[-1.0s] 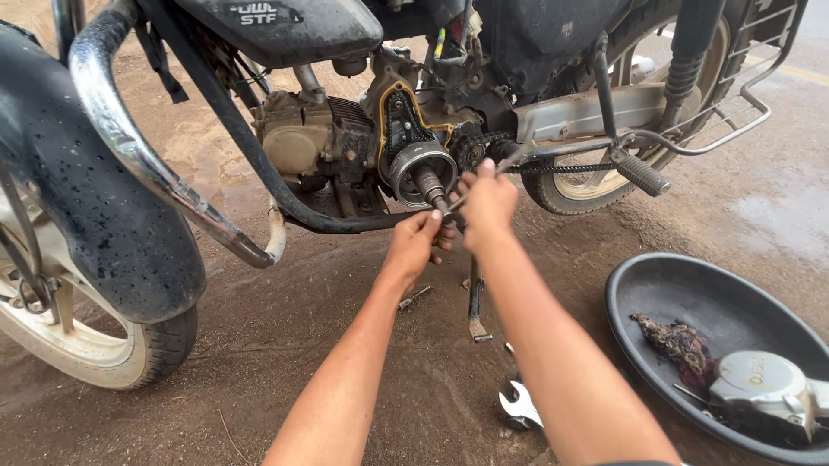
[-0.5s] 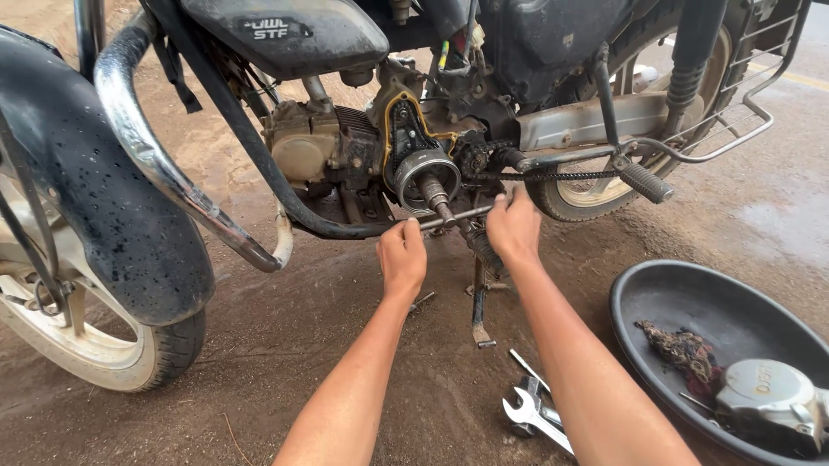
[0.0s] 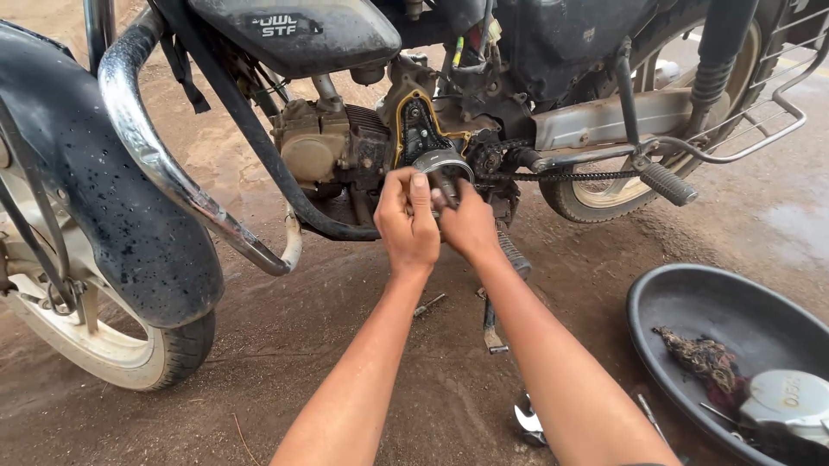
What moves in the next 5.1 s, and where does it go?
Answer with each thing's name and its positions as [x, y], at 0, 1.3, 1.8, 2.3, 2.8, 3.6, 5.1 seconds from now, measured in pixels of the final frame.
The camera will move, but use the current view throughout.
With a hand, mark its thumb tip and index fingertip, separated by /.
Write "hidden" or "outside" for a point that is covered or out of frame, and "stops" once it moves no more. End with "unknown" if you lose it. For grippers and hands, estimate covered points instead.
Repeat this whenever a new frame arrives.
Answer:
round silver flywheel rotor: [438, 175] [424, 279] [414, 299] [464, 320] [447, 351] [438, 311] [424, 319]
steel flywheel puller with handle bar: [449, 197] [461, 313] [439, 344] [469, 383] [495, 418] [484, 376] [468, 355]
left hand: [413, 176]/[423, 185] [397, 273]/[429, 266] [377, 284]/[428, 286] [451, 306]/[449, 297] [381, 281]/[458, 279] [383, 301]/[441, 276] [403, 306]/[425, 301]
right hand: [437, 203]/[459, 180] [435, 302]/[432, 304] [461, 315]/[425, 319] [446, 342]/[451, 331] [440, 384]/[439, 367] [454, 339]/[467, 331] [437, 350]/[450, 317]

